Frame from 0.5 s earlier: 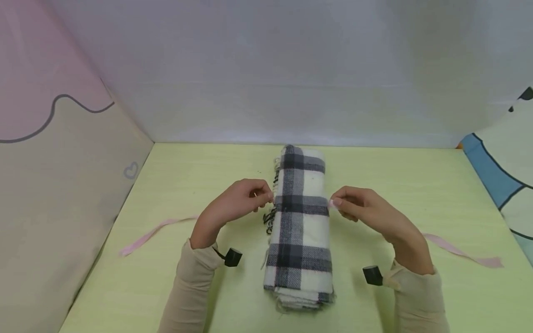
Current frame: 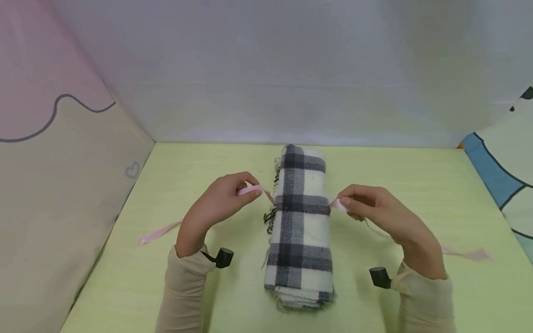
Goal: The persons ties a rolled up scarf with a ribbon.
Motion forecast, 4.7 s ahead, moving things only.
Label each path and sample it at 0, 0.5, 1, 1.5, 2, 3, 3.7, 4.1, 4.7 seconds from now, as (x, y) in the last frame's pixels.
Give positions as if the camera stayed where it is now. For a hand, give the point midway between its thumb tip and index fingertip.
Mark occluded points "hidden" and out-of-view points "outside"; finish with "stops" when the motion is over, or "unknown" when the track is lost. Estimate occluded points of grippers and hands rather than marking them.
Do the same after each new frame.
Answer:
left hand: (260, 193) (233, 193) (227, 191) (229, 197) (224, 198) (226, 198) (228, 204) (247, 204) (250, 205)
right hand: (340, 204) (345, 204) (346, 204) (347, 204) (345, 205) (343, 207) (349, 201) (388, 193) (422, 187)

